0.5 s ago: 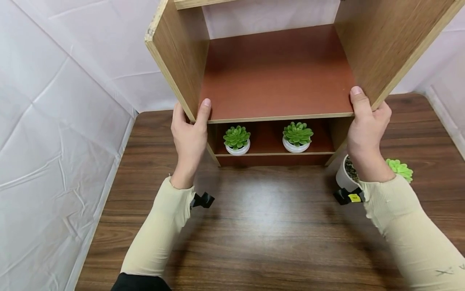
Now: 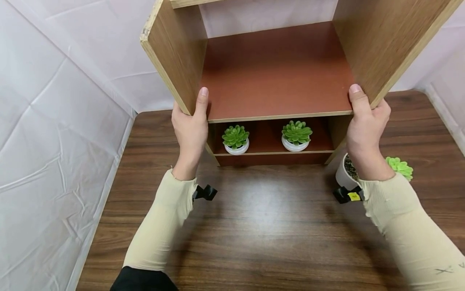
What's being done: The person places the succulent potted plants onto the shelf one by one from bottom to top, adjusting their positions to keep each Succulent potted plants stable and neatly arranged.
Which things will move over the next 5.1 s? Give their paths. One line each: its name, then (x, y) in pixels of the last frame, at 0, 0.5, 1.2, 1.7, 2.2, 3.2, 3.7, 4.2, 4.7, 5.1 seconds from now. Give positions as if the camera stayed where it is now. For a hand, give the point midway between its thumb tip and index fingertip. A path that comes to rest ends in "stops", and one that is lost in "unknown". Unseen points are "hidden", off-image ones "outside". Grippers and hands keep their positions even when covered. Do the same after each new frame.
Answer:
left hand: (204, 90) (202, 90) (204, 98) stops
right hand: (349, 86) (349, 86) (349, 86) (348, 86) (350, 88) (366, 99) (366, 107) (370, 118) (376, 128) (378, 137)

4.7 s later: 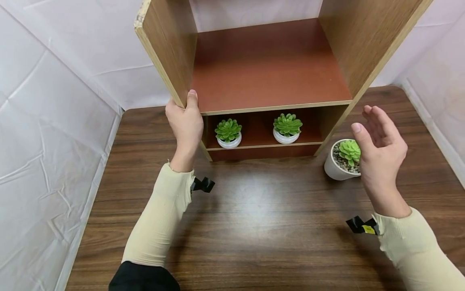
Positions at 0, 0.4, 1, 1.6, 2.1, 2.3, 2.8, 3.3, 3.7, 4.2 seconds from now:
right hand: (361, 118) (363, 126) (360, 134) (363, 145) (361, 149) (360, 151) (352, 154) (353, 156) (349, 158) (345, 160)

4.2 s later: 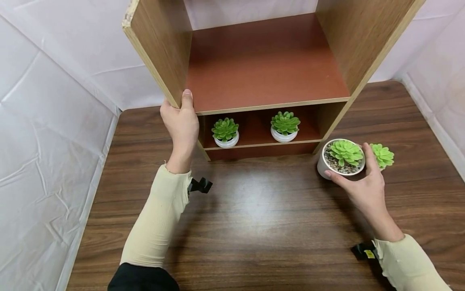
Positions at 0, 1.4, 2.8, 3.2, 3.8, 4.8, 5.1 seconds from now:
large succulent in white pot with pebbles: (341, 159) (338, 159) (335, 161) (333, 163) (333, 162) (324, 157) (324, 154)
right hand: (344, 157) (333, 160) (330, 164) (329, 164) (329, 164) (320, 159) (322, 158)

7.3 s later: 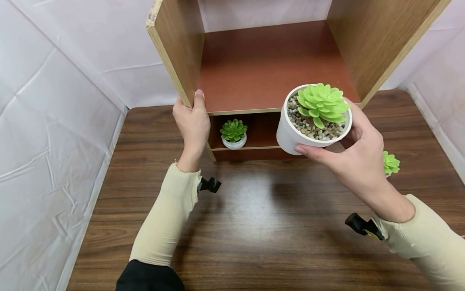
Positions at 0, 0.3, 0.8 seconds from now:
large succulent in white pot with pebbles: (315, 120) (310, 114) (294, 105)
right hand: (310, 125) (305, 119) (290, 110)

